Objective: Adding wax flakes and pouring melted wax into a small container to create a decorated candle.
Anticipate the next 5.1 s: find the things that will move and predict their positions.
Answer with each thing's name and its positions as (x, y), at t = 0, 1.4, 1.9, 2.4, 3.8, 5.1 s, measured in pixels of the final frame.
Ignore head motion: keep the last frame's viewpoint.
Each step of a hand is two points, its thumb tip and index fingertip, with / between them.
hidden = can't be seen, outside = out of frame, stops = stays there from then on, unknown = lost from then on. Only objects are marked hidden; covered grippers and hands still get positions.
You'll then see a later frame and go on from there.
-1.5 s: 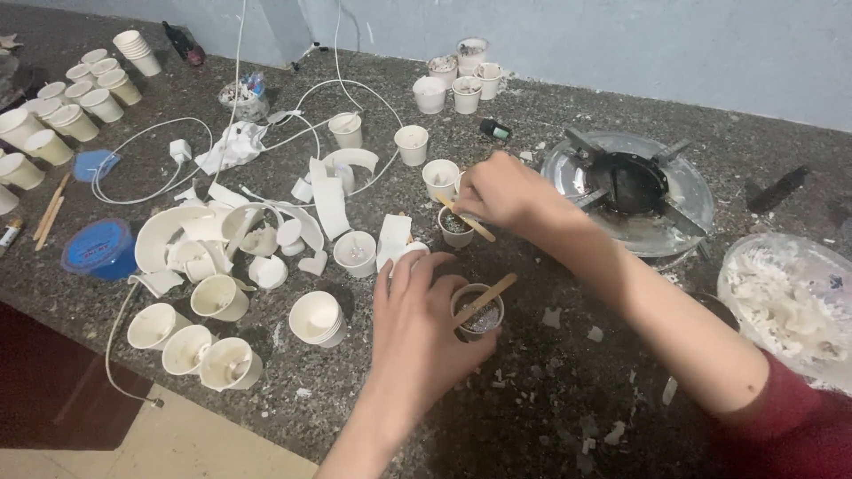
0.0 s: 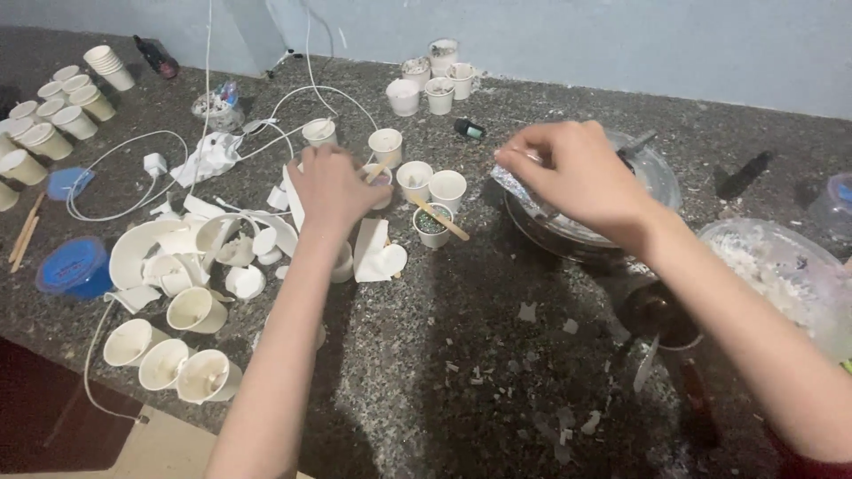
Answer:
small plastic bag of glitter: (522, 190) hidden hidden outside outside outside
empty paper cup: (292, 324) (292, 324) (292, 324) (294, 320) (475, 335) (561, 316)
small black saucepan with wooden handle and spoon: (662, 317) (662, 317) (662, 317) (662, 317) (662, 317) (654, 298)
left hand: (394, 189)/(362, 177) (414, 360)/(409, 327) (384, 392)/(382, 372) (308, 338)/(304, 327) (500, 367)/(442, 289) (282, 275)/(278, 261)

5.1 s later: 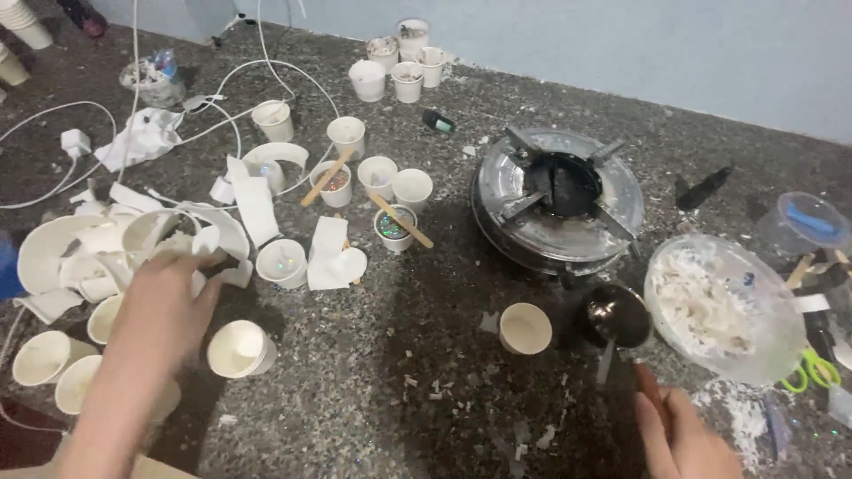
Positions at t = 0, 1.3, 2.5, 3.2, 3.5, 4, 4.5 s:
white wax heart: (237, 275) (237, 275) (237, 275) (237, 275) (237, 275) (436, 329) (611, 323)
small rounded white wax heart: hidden (301, 277) (410, 302) stops
paper cup with white wax and sequins: (282, 262) hidden (322, 342) (291, 325) (278, 318) stops
left hand: (224, 282)/(220, 265) (311, 307)/(322, 272) (333, 363)/(330, 322) (368, 315)/(377, 300) (420, 321)/(413, 294) (444, 352)/(438, 322) (606, 343)/(601, 315)
right hand: (637, 391)/(642, 419) (649, 391)/(647, 417) (652, 396)/(648, 418) (649, 407)/(648, 420) (642, 398)/(642, 412) (638, 407)/(639, 410) (639, 413)/(638, 412)

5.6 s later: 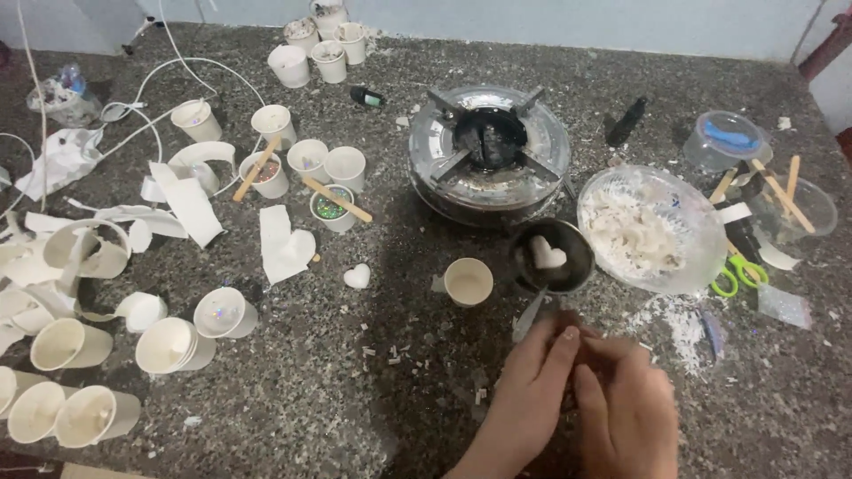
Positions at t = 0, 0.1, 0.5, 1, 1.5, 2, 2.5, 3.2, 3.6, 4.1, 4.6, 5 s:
white wax heart: (547, 254) (543, 250) (474, 188) (400, 262) (417, 263) stops
small black saucepan with wooden handle and spoon: (552, 258) (548, 253) (470, 180) (386, 259) (392, 249) (413, 248) stops
white paper strip: (779, 258) (779, 258) (779, 258) (779, 258) (779, 258) (779, 258) (725, 283) (608, 393) (752, 290) (642, 289) (613, 293) (590, 295)
left hand: (570, 328)/(589, 328) (570, 322)/(599, 332) (466, 260)/(492, 284) (384, 312)/(416, 330) (389, 319)/(402, 315) (376, 366)/(360, 345) (513, 400)/(518, 359) (604, 394)/(602, 390) (623, 405)/(631, 353) (650, 297)/(658, 283) (649, 322)/(671, 286) (659, 325)/(654, 316)
right hand: (586, 368)/(592, 345) (609, 361)/(625, 349) (564, 299)/(564, 288) (503, 252)/(496, 232) (509, 255)/(492, 231) (786, 276)/(773, 267) (751, 317)/(747, 311) (618, 385)/(604, 387) (758, 294)/(741, 278) (679, 315)/(650, 288) (668, 339)/(656, 330) (654, 356)/(661, 356)

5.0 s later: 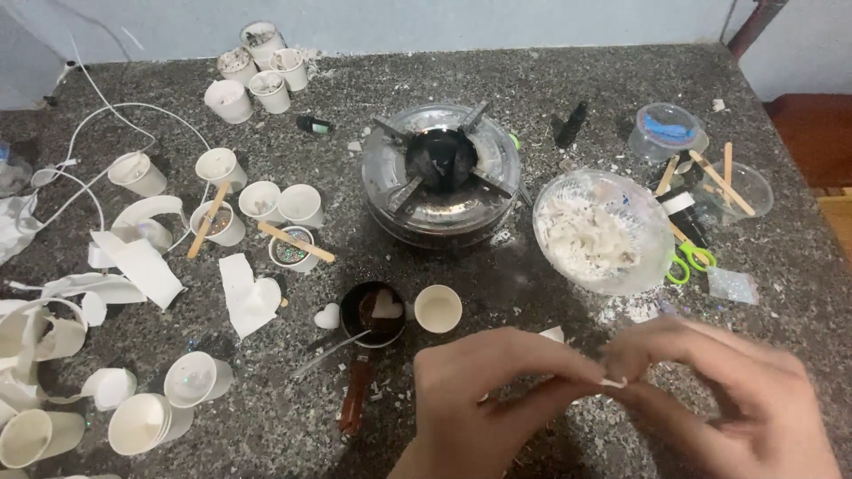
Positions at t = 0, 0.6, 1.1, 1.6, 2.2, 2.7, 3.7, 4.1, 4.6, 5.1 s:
small square scrap of paper: (611, 382) (598, 382) (595, 411) (495, 326) (483, 324) (471, 271) (496, 230) (496, 230) (497, 238) (492, 243)
lighter with orange top: hidden hidden hidden hidden (648, 169) (591, 197) (517, 237) (518, 236) (620, 268) (708, 296)
left hand: (604, 381)/(597, 377) (587, 381)/(584, 377) (594, 395)/(580, 383) (476, 325)/(476, 313) (459, 324)/(459, 320) (449, 278)/(450, 267) (487, 241)/(479, 235) (487, 241)/(480, 234) (479, 250)/(482, 247) (476, 254)/(480, 252)
right hand: (609, 393)/(617, 387) (605, 385)/(610, 386) (602, 413)/(622, 401) (697, 236)/(695, 223) (658, 178)/(657, 176) (572, 209)/(563, 205) (513, 232)/(507, 267) (509, 239)/(508, 266) (579, 340)/(591, 342) (683, 196)/(667, 192)

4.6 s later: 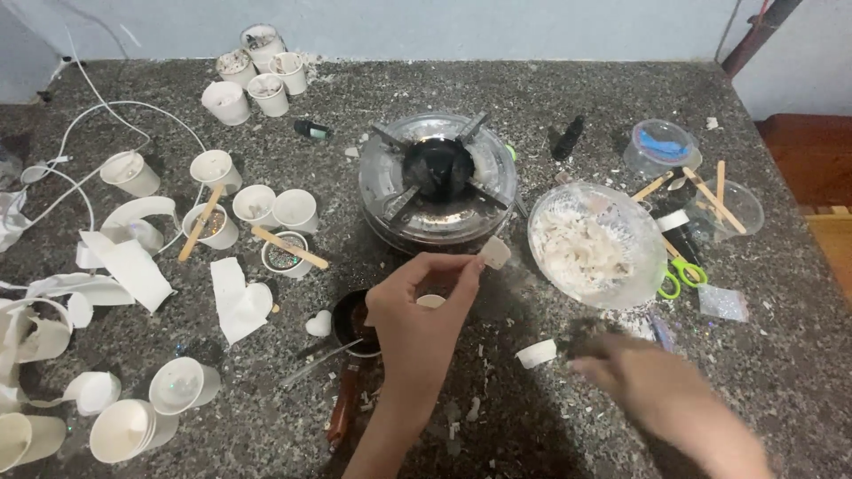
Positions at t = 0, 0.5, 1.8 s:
small square scrap of paper: (494, 253) (490, 258) (473, 225)
lighter with orange top: (615, 286) (702, 315) (702, 315)
left hand: (476, 265)/(479, 262) (473, 269)/(476, 266) (457, 237)/(457, 228)
right hand: (573, 355)/(584, 357) (678, 213)/(662, 209) (601, 197)/(574, 198)

